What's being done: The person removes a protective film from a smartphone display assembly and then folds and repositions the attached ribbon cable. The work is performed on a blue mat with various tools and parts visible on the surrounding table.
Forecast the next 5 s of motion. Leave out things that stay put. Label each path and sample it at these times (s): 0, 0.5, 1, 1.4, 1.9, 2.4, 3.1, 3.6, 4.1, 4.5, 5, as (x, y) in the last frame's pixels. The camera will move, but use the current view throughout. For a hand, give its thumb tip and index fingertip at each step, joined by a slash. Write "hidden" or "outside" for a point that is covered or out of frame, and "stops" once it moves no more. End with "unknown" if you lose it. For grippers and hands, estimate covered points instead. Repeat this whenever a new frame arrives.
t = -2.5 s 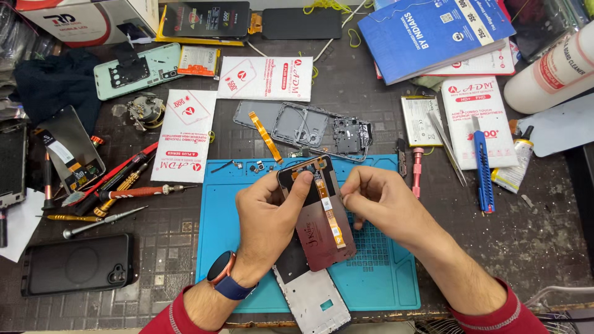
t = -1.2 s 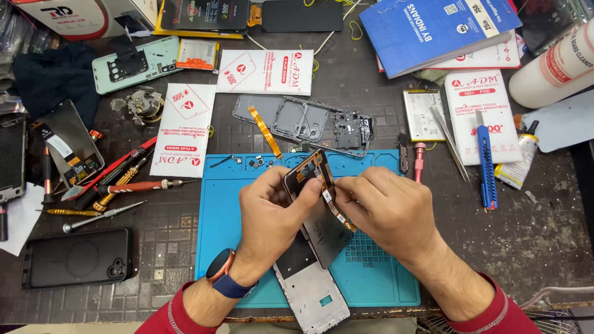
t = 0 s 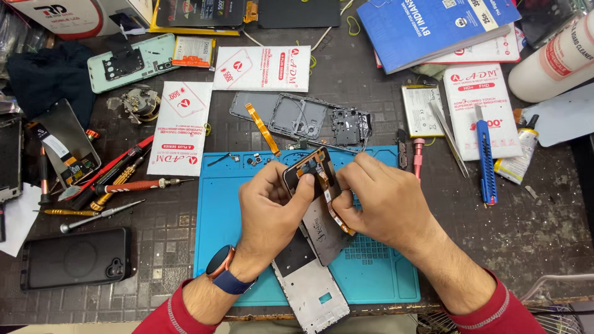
phone display assembly with orange ribbon cable: (321, 207) (321, 202) (321, 197) (325, 198) (343, 187) (345, 188) (351, 185) (356, 182) (368, 171) stops
left hand: (310, 178)/(300, 188) (306, 174)/(301, 180) (304, 169)/(305, 176) (309, 173)/(310, 177) (334, 197)/(330, 185) (337, 214)/(331, 187) (338, 207)/(325, 214) (340, 233)/(332, 212) (338, 215)/(333, 212) (336, 217)/(334, 208) (333, 215)/(330, 214)
right hand: (342, 188)/(349, 182) (374, 189)/(371, 189) (372, 156)/(382, 166) (349, 176)/(347, 173) (358, 168)/(366, 179) (360, 166)/(368, 180) (366, 161)/(373, 177) (373, 156)/(379, 176) (392, 151)/(392, 168) (390, 152)/(394, 169) (385, 153)/(392, 171)

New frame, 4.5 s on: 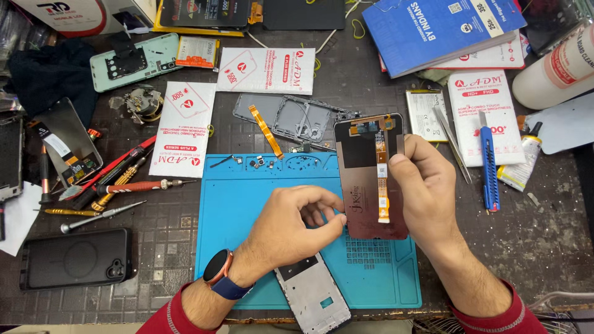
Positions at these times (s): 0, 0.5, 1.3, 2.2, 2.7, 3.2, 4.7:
phone display assembly with orange ribbon cable: (372, 177) (370, 175) (362, 178) (370, 176) (360, 185) (358, 193) (351, 208)
left hand: (341, 221)/(339, 212) (337, 219)/(333, 218) (332, 223)/(325, 224) (338, 213)/(332, 211) (329, 201)/(327, 199) (321, 190)/(321, 190) (299, 177)/(309, 180)
right hand: (396, 157)/(399, 174) (391, 158)/(398, 176) (383, 163)/(393, 181) (395, 155)/(397, 175) (379, 167)/(390, 186) (374, 175)/(390, 190) (361, 187)/(377, 193)

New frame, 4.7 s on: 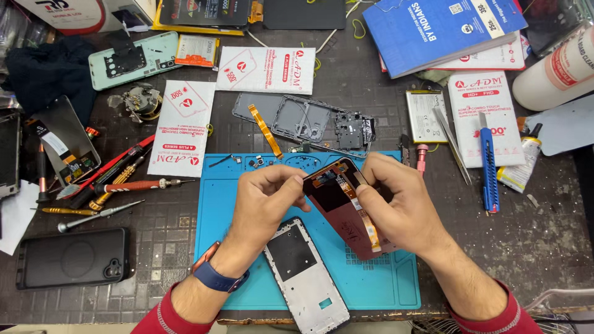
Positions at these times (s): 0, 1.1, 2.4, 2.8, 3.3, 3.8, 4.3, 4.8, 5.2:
phone display assembly with orange ribbon cable: (351, 209) (347, 198) (321, 235) stops
left hand: (299, 178)/(309, 181) (323, 196)/(330, 179) (334, 214)/(333, 213) (338, 216)/(331, 225) (340, 220)/(326, 230) (339, 220)/(333, 221) (341, 221)/(335, 223) (339, 219)/(335, 219) (340, 216)/(335, 215)
right hand: (362, 188)/(378, 194) (366, 176)/(374, 190) (359, 184)/(354, 181) (354, 190)/(352, 183) (357, 193)/(357, 189) (356, 193)/(355, 189) (361, 193)/(358, 190) (366, 183)/(357, 174) (362, 191)/(359, 183)

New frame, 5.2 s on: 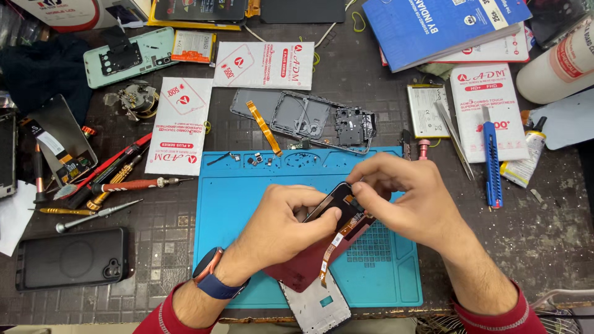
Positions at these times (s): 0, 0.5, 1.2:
phone display assembly with orange ribbon cable: (318, 238) (318, 257) (324, 262)
left hand: (337, 215)/(332, 213) (342, 230)/(323, 242) (332, 234)/(331, 244)
right hand: (359, 189)/(356, 181) (361, 202)/(359, 196) (445, 156)/(467, 133)

